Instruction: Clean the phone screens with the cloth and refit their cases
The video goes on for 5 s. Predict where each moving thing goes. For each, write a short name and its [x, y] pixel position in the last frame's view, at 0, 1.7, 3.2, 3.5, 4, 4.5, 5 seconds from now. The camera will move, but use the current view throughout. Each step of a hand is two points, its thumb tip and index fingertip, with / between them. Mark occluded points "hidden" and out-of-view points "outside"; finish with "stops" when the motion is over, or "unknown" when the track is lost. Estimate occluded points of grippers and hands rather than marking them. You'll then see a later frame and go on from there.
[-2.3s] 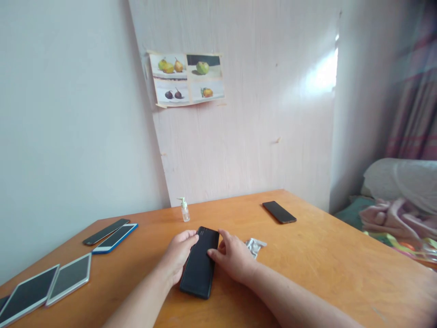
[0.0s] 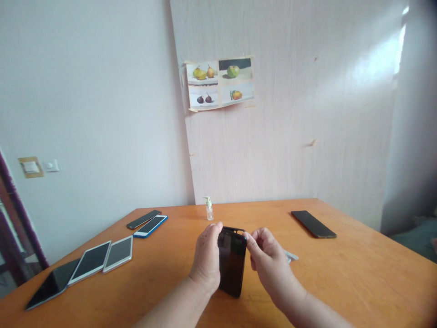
black smartphone: [231, 262] [250, 242] [205, 233] [204, 239] [204, 240] [204, 241] [205, 246]
left hand: [220, 224]/[223, 237] [218, 224]/[223, 231] [209, 245]/[204, 230] [206, 249]/[201, 236] [208, 249]/[202, 240] [211, 246]/[202, 241] [210, 252]/[202, 241]
right hand: [247, 234]/[251, 246] [268, 221]/[269, 230] [269, 224]/[269, 226] [270, 225]/[271, 226] [271, 225]/[273, 225] [271, 226]/[272, 227] [243, 267]/[242, 252]

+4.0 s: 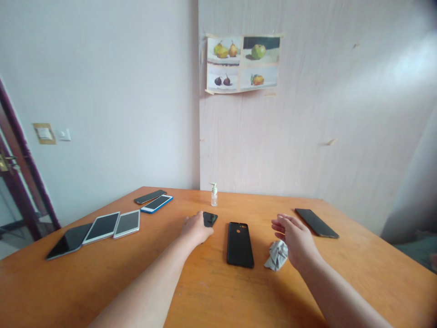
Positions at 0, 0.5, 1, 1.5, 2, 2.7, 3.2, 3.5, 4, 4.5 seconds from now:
black smartphone: [208, 222] [208, 223] [208, 227] [215, 236] [223, 256] stops
black phone case: [240, 244] [240, 244] [238, 244] [246, 242] [255, 243] [207, 227] stops
small clear spray bottle: [214, 195] [214, 195] [214, 195] [214, 195] [214, 195] [214, 195] [215, 194] [218, 193] [247, 249] [246, 266]
left hand: [211, 231]/[205, 222] [214, 229]/[206, 223] [212, 234]/[206, 223] [218, 243]/[213, 226] [230, 245]/[223, 234] [195, 211]/[195, 214] [197, 207]/[197, 208] [197, 205]/[197, 206] [202, 205]/[202, 207] [203, 207]/[202, 210]
right hand: [277, 216]/[277, 217] [277, 218]/[277, 219] [244, 250]/[244, 238] [252, 249]/[251, 237] [267, 235]/[271, 242] [221, 215]/[225, 212] [210, 195]/[216, 194] [214, 190]/[219, 194] [232, 239]/[240, 219] [233, 251]/[234, 240]

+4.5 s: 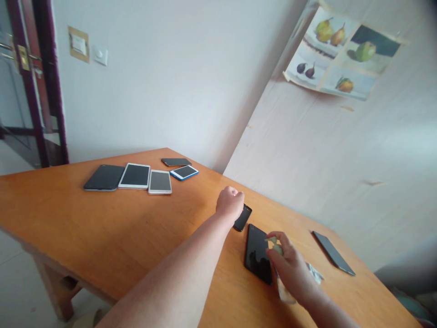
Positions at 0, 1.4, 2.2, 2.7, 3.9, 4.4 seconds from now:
small clear spray bottle: [281, 271] [347, 306] [340, 310] [340, 306] [229, 185] [221, 188]
left hand: [239, 195]/[238, 197] [243, 196]/[240, 199] [243, 195]/[240, 198] [243, 195]/[240, 198] [230, 194]/[226, 194] [224, 194]/[217, 194]
right hand: [269, 251]/[267, 240] [325, 272]/[322, 262] [323, 277]/[319, 271] [320, 271]/[319, 267] [270, 194]/[268, 189] [335, 253]/[326, 250]

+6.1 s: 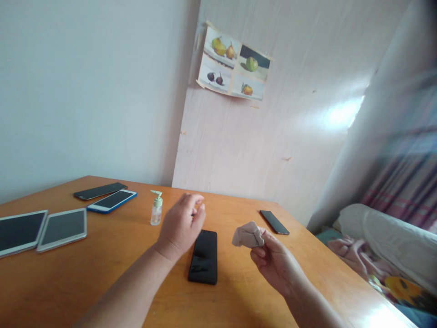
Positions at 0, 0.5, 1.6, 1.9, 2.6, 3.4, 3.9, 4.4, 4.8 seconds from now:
black smartphone: [204, 256] [204, 256] [204, 256] [204, 256] [204, 256] [204, 256] [204, 256] [209, 263] [209, 268]
light grey cleaning cloth: [248, 236] [230, 224] [239, 241] [217, 227] [218, 243] [257, 231] [224, 242] [209, 257] [214, 252]
left hand: [201, 207]/[203, 201] [232, 220]/[236, 226] [231, 231]/[232, 245] [210, 223]/[206, 234] [223, 233]/[219, 245] [209, 221]/[202, 236] [216, 223]/[210, 239] [220, 222]/[219, 235] [221, 224]/[222, 234]
right hand: [260, 233]/[261, 238] [253, 226]/[239, 222] [216, 282]/[234, 228] [212, 291]/[227, 233] [251, 236]/[240, 221] [259, 225]/[255, 220] [229, 238]/[222, 237] [215, 269]/[205, 251] [219, 262]/[210, 247]

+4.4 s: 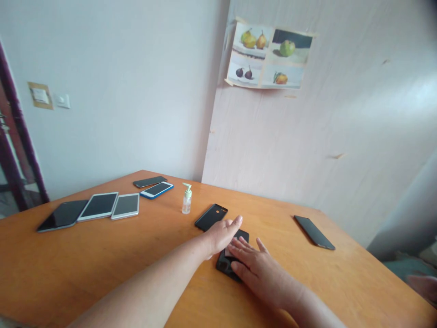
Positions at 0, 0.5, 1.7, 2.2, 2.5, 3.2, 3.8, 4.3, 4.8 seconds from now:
black smartphone: [230, 256] [230, 260] [248, 258] [254, 257] [253, 265] [263, 253] [251, 257] stops
light grey cleaning cloth: [230, 250] [235, 246] [243, 237] [244, 236] [242, 240] [228, 246] [233, 242] [244, 240] [254, 238]
left hand: [242, 217]/[242, 231] [243, 219]/[245, 231] [236, 219]/[235, 224] [235, 270]/[223, 234] [235, 281]/[223, 253] [228, 271]/[218, 255] [230, 273]/[219, 256] stops
right hand: [236, 263]/[227, 244] [241, 257]/[233, 241] [245, 243]/[239, 239] [246, 245]/[241, 246] [242, 245]/[237, 239] [230, 261]/[220, 245] [235, 253]/[228, 241] [239, 255]/[233, 241] [246, 254]/[241, 243]

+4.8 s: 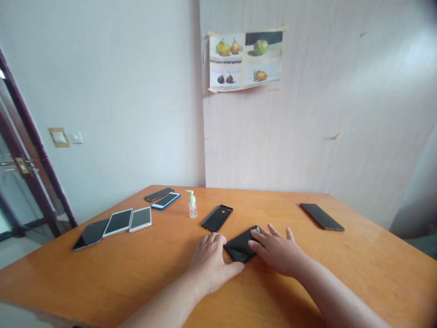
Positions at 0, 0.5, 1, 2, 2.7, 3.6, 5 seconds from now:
left hand: [240, 266]/[228, 250] [237, 258]/[227, 245] [234, 259]/[229, 244] [234, 261]/[228, 246] [236, 259]/[226, 248] [234, 262]/[226, 231] [232, 259]/[227, 232]
right hand: [251, 247]/[247, 238] [251, 244]/[251, 234] [261, 247]/[256, 238] [261, 249]/[258, 243] [234, 257]/[227, 248] [237, 254]/[229, 250] [237, 251]/[231, 241]

